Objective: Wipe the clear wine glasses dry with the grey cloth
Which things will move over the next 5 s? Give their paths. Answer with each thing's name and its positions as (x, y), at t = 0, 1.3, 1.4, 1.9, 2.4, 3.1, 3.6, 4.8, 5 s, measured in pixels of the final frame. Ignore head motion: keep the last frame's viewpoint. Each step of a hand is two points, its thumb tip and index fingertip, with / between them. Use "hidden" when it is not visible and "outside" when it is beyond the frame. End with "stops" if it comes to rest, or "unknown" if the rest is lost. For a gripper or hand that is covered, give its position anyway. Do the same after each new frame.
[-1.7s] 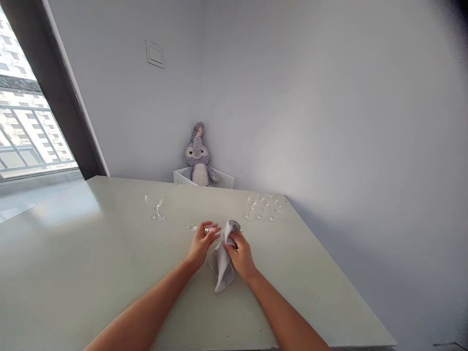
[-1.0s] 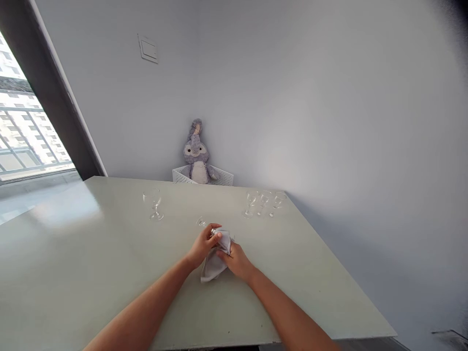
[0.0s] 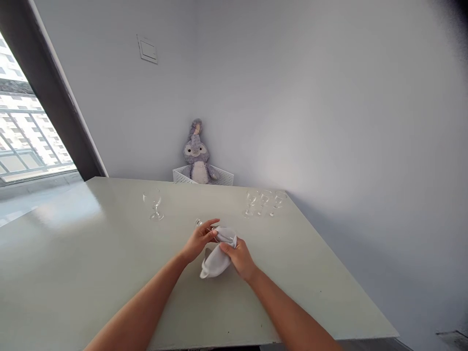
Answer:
grey cloth: (218, 255) (228, 252) (228, 260) (243, 236) (231, 232) (229, 233) (229, 232) (215, 278) (215, 278)
clear wine glass: (216, 231) (222, 235) (221, 235) (219, 230) (227, 232) (229, 223) (216, 230) (225, 238) (248, 218)
left hand: (216, 230)/(221, 223) (216, 238)/(220, 232) (215, 238)/(219, 234) (214, 235)/(213, 240) (219, 244)/(220, 243) (221, 239)/(224, 222) (222, 231)/(214, 220) (231, 245)/(220, 222) (226, 239)/(217, 218)
right hand: (222, 244)/(218, 239) (231, 237)/(228, 235) (228, 245)/(225, 239) (248, 231)/(242, 223) (235, 232)/(229, 226) (230, 233)/(225, 226) (227, 240)/(225, 235) (230, 240)/(228, 237) (241, 230)/(238, 229)

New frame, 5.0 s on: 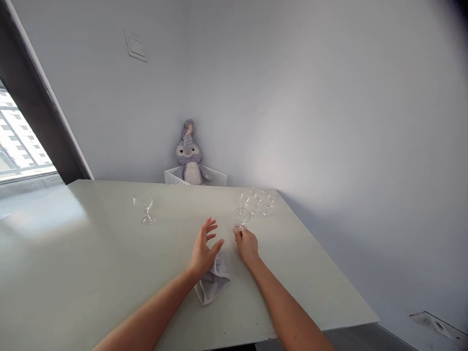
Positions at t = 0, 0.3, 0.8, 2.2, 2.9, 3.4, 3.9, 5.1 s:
grey cloth: (214, 282) (214, 282) (214, 282) (204, 250) (204, 251) (216, 240) (201, 254) (200, 253)
clear wine glass: (242, 218) (250, 212) stops
clear wine glass: (145, 210) (145, 210) (145, 210) (186, 212) (204, 227) (203, 225) (202, 229) (204, 232)
left hand: (221, 240)/(211, 220) (204, 230)/(198, 218) (198, 228)/(193, 219) (177, 212)/(181, 213) (204, 229)/(205, 223) (202, 227)/(208, 218) (200, 225)/(206, 216) (204, 225)/(209, 223)
right hand: (235, 230)/(233, 230) (246, 221)/(244, 222) (246, 219)/(246, 222) (219, 223)/(226, 225) (206, 248)/(202, 233) (220, 235)/(208, 234) (207, 252)/(205, 240) (205, 250)/(203, 242)

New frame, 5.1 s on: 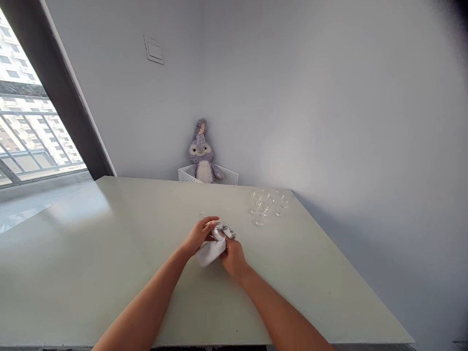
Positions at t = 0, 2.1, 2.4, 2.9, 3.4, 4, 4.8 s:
grey cloth: (213, 249) hidden (232, 232) (215, 254) (218, 245) (212, 280) (212, 280)
clear wine glass: (216, 229) (232, 222) (238, 214) (214, 225) (209, 217) (219, 232) (282, 216)
left hand: (216, 222)/(221, 220) (224, 235)/(229, 233) (222, 227)/(225, 229) (222, 224)/(214, 215) (216, 220)/(203, 209) (226, 235)/(210, 215) (219, 226)/(213, 214)

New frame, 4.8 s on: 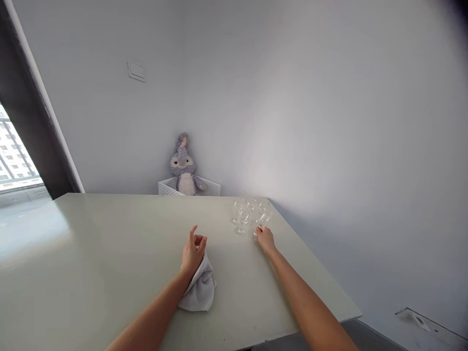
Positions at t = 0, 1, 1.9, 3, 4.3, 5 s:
grey cloth: (200, 289) (197, 298) (226, 275) (171, 211) (192, 256) (241, 303)
left hand: (204, 238)/(198, 226) (201, 259)/(214, 255) (223, 270)/(234, 259) (184, 215)/(178, 210) (194, 274)/(200, 254) (245, 274)/(247, 289)
right hand: (257, 228)/(256, 233) (210, 285)/(202, 279) (245, 288)/(238, 286) (251, 285)/(246, 290) (259, 280)/(253, 282) (243, 231)/(244, 223)

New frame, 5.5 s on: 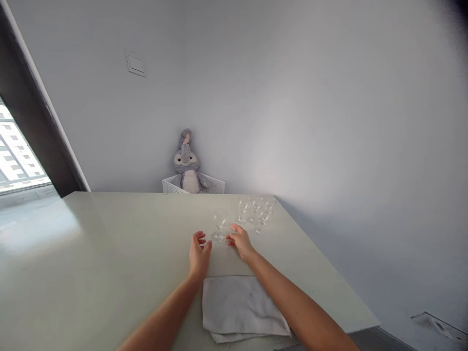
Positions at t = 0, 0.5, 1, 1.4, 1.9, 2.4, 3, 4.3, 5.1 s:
clear wine glass: (219, 226) (202, 226) (190, 226) (161, 222) (156, 226) stops
clear wine glass: (260, 220) (260, 220) (260, 220) (260, 220) (260, 220) (243, 220) (187, 212) (178, 215) (178, 215)
clear wine glass: (242, 210) (240, 209) (208, 214) (174, 215) (164, 215) stops
clear wine glass: (254, 209) (254, 209) (254, 209) (254, 209) (254, 209) (254, 209) (254, 209) hidden (179, 221)
left hand: (208, 240)/(203, 233) (206, 238)/(197, 225) (193, 234)/(192, 229) (167, 232)/(161, 225) (145, 239)/(128, 239) (145, 239)/(132, 237) (149, 232)/(139, 229) (144, 233)/(136, 230) (145, 232)/(137, 229)
right hand: (231, 236)/(232, 224) (235, 221)/(238, 210) (205, 226)/(206, 216) (181, 230)/(182, 218) (261, 240)/(263, 237) (237, 225)/(239, 223) (185, 222)/(184, 219) unknown

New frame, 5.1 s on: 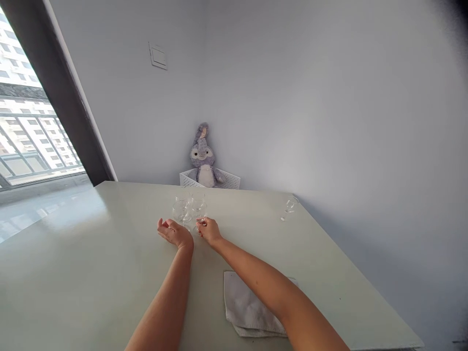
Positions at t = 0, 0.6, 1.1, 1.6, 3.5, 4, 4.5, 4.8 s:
grey cloth: (252, 306) (252, 306) (252, 306) (252, 306) (255, 206) (308, 224) (252, 237) (248, 276)
clear wine glass: (288, 209) (288, 209) (285, 209) (210, 229) (185, 231) stops
left hand: (169, 222)/(162, 218) (167, 223)/(161, 220) (164, 224)/(160, 223) (144, 231)/(144, 228) unknown
right hand: (197, 225)/(195, 221) (252, 224)/(252, 218) (276, 214)/(277, 213) (205, 243)/(203, 238) (249, 208)/(247, 203) (300, 220)/(299, 216) (242, 233)/(240, 225) (246, 285)/(234, 273)

